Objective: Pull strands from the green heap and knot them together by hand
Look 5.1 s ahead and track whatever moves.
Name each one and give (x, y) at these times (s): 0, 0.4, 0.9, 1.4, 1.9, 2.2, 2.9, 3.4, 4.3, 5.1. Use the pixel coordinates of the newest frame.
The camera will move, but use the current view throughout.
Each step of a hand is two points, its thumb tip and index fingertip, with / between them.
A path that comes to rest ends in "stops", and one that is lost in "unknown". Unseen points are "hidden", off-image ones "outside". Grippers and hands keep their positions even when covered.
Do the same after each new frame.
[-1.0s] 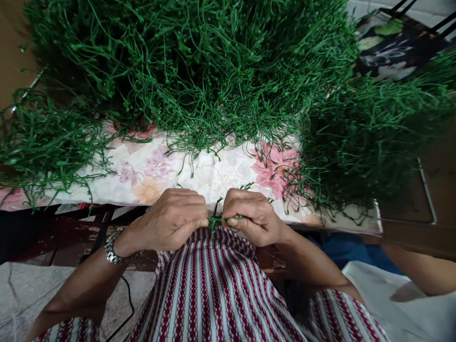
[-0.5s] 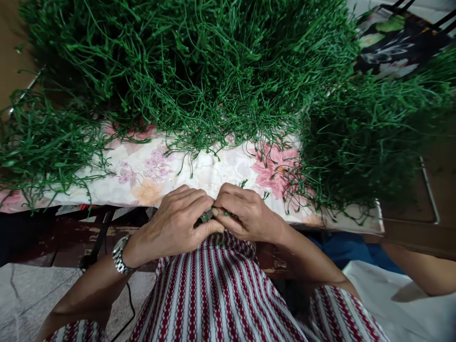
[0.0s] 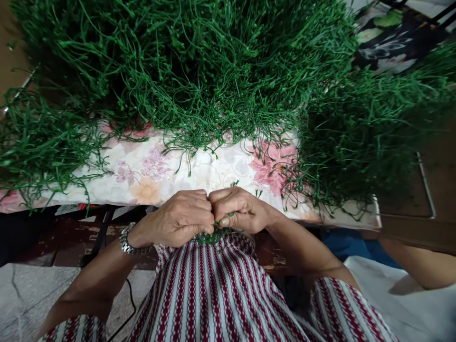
small bunch of green strands: (212, 232) (215, 237) (208, 216) (200, 186) (219, 179) (214, 164) (228, 183) (220, 198) (226, 190) (197, 214)
left hand: (214, 224)/(203, 234) (216, 228)/(212, 234) (196, 187)/(195, 197) (190, 150)/(192, 160) (213, 182)/(221, 178) (196, 166)/(199, 171) (223, 179)/(228, 183) (211, 194)/(214, 204) (218, 186)/(222, 190) (186, 221)/(213, 226)
right hand: (221, 226)/(225, 230) (224, 224)/(224, 227) (318, 153)/(292, 170) (234, 210)/(233, 196) (230, 179)/(228, 178) (266, 162)/(261, 159) (234, 184)/(232, 177) (240, 194)/(231, 197) (227, 188)/(224, 186) (328, 261)/(316, 273)

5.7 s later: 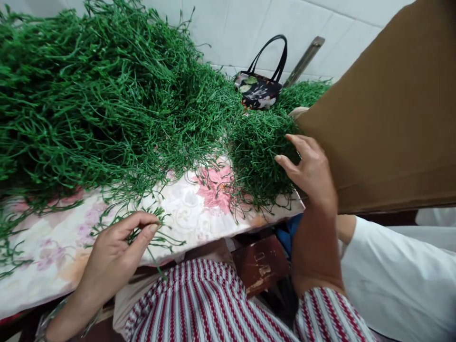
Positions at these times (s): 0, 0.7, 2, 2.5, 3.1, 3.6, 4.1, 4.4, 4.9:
small bunch of green strands: (153, 237) (168, 229) (168, 237) (168, 241) (153, 237) (162, 221) (164, 226) stops
left hand: (155, 227)/(155, 224) (162, 227)/(166, 227) (163, 237)/(169, 239) (164, 237)/(165, 244) (153, 237)/(158, 246) (163, 220)/(164, 221) (156, 227)/(161, 228) (150, 224)/(154, 225) (158, 233)/(158, 237)
right hand: (280, 155)/(286, 135) (170, 230)/(167, 225) (173, 228)/(170, 226) (166, 244)/(172, 242) (189, 224)/(188, 229) (166, 229)/(165, 225) (167, 231)/(169, 227) (167, 230)/(171, 227) (163, 235)/(166, 233)

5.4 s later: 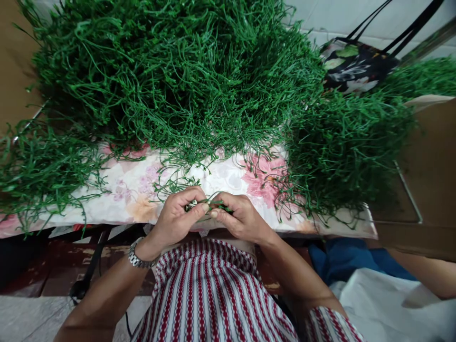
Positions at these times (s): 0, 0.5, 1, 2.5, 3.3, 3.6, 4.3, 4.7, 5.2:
small bunch of green strands: (209, 205) (211, 216) (203, 217) (211, 213) (208, 206) (210, 205) (220, 210) (217, 213) (220, 230)
left hand: (209, 203)/(203, 212) (212, 217)/(202, 224) (203, 208)/(199, 213) (212, 204)/(210, 209) (204, 189)/(200, 191) (215, 194)/(213, 192) (215, 216)/(219, 208) (210, 212)/(216, 215) (215, 224)/(205, 236)
right hand: (210, 212)/(213, 213) (212, 215)/(216, 222) (233, 202)/(230, 211) (209, 212)/(219, 218) (221, 201)/(220, 206) (269, 192)/(262, 195) (222, 214)/(221, 211) (220, 217)/(220, 216) (222, 229)/(228, 235)

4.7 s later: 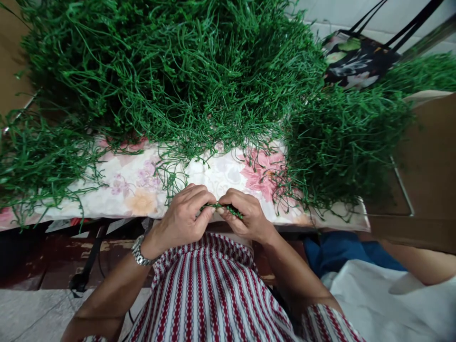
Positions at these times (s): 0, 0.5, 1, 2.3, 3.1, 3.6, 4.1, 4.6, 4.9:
small bunch of green strands: (217, 206) (220, 222) (206, 236) (215, 204) (213, 200) (215, 197) (216, 204) (214, 220) (218, 227)
left hand: (210, 204)/(216, 207) (215, 216)/(205, 228) (213, 222)/(209, 234) (211, 203)/(216, 206) (206, 196)/(208, 198) (207, 196)/(208, 197) (211, 200)/(212, 196) (204, 214)/(206, 226) (203, 231)/(209, 246)
right hand: (220, 210)/(220, 208) (222, 222)/(228, 228) (239, 235)/(243, 239) (225, 209)/(219, 207) (220, 203)/(219, 196) (218, 202)/(216, 197) (222, 203)/(221, 205) (226, 216)/(223, 221) (231, 233)/(229, 231)

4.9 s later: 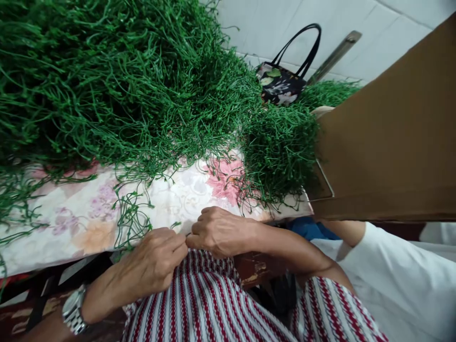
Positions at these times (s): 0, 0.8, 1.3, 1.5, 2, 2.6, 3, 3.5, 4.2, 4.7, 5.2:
small bunch of green strands: (185, 241) (166, 212) (164, 203) (168, 205) (168, 212) (170, 217) (170, 217) (170, 242) (168, 211) (171, 216) (176, 242)
left hand: (169, 250)/(177, 264) (155, 207)/(157, 203) (157, 201)/(159, 197) (161, 204)/(164, 199) (160, 216)/(160, 219) (163, 225)/(163, 230) (164, 227)/(162, 234) (169, 246)/(154, 257) (168, 219)/(165, 221) (169, 222)/(171, 222) (170, 243)/(169, 257)
right hand: (198, 244)/(197, 243) (310, 139)/(319, 123) (171, 217)/(164, 202) (169, 216)/(165, 212) (171, 218)/(171, 215) (170, 227)/(171, 229) (172, 225)/(173, 231) (168, 248)/(180, 248) (169, 219)/(166, 217) (168, 224)/(174, 225) (175, 251)/(187, 252)

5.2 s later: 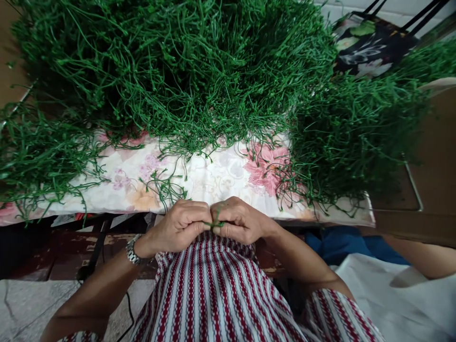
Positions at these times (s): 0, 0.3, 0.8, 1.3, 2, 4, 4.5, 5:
small bunch of green strands: (214, 221) (213, 222) (208, 187) (210, 182) (211, 179) (224, 190) (207, 195) (188, 202)
left hand: (211, 221)/(208, 233) (211, 225)/(206, 232) (207, 190)/(206, 195) (213, 185)/(210, 185) (212, 181)/(210, 184) (189, 211)/(197, 208) (195, 224)/(198, 212) (176, 189)/(174, 193)
right hand: (215, 229)/(226, 233) (216, 233)/(223, 235) (222, 191)/(222, 197) (231, 194)/(224, 188) (208, 195)/(212, 197) unknown

